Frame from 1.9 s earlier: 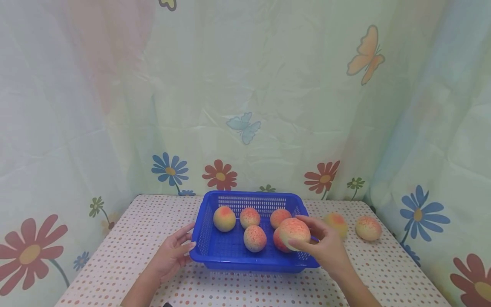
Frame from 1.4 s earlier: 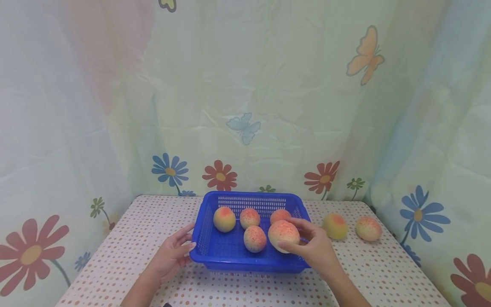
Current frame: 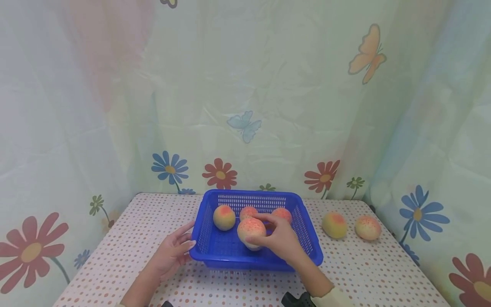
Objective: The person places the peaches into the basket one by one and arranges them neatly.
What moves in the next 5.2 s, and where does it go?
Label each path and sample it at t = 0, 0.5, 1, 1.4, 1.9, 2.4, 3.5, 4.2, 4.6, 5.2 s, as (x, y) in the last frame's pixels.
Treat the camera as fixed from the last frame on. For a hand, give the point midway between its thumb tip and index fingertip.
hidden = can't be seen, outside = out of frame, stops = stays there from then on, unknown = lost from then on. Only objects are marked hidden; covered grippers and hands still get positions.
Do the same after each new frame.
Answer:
pink speckled peach: (252, 232) (243, 231) (235, 231) (231, 229) (224, 228) (221, 231) (219, 235) stops
right hand: (260, 226) (250, 225) (243, 226) (238, 224) (231, 222) (228, 226) (231, 231) stops

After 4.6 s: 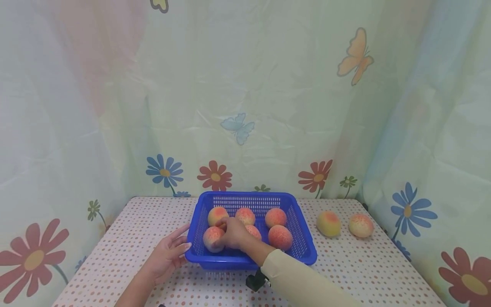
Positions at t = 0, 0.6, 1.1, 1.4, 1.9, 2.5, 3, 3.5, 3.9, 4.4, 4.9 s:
right hand: (226, 235) (226, 235) (227, 233) (228, 233) (234, 233) (249, 228) (270, 227) (302, 221) (328, 216) (340, 214) (343, 216)

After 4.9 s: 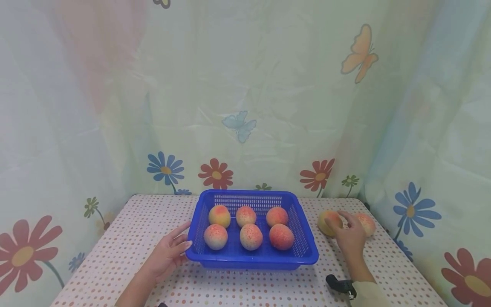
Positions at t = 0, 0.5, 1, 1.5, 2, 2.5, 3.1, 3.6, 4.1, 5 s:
yellow peach with red blush: (330, 223) (330, 223) (330, 223) (329, 225) (328, 228) (329, 229) (332, 230) (324, 230) (306, 232) (275, 232)
right hand: (344, 216) (343, 218) (343, 218) (344, 220) (341, 221) (340, 223) (340, 224) (332, 223) (315, 226) (283, 227)

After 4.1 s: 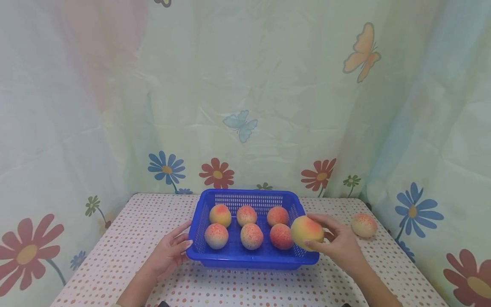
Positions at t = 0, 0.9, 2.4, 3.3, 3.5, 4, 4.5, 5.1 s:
yellow peach with red blush: (307, 232) (276, 232) (242, 239) (233, 246) stops
right hand: (316, 226) (284, 227) (249, 234) (245, 241) (246, 241) (259, 237) (274, 233) (296, 228)

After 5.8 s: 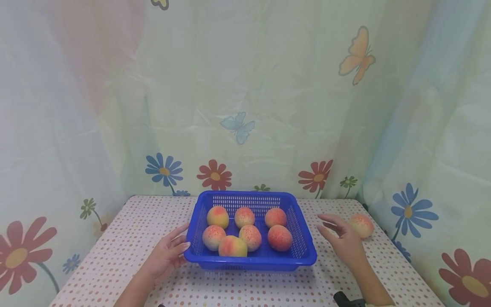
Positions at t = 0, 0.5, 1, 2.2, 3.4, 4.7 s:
pale speckled peach: (361, 226) (361, 226) (361, 226) (360, 225) (358, 229) (340, 235)
right hand: (329, 221) (355, 217) (369, 217) (373, 215) (371, 220) (349, 225)

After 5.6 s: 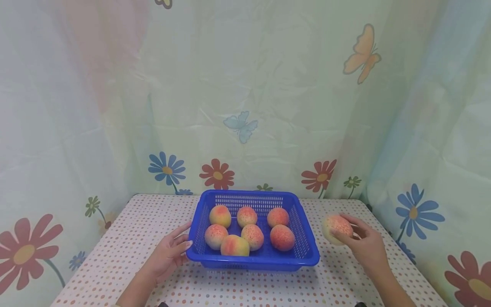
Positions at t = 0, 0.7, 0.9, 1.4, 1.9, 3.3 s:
pale speckled peach: (337, 229) (314, 228) (305, 228) (291, 230) (282, 234) hidden
right hand: (346, 221) (323, 220) (315, 220) (299, 222) (289, 227) unknown

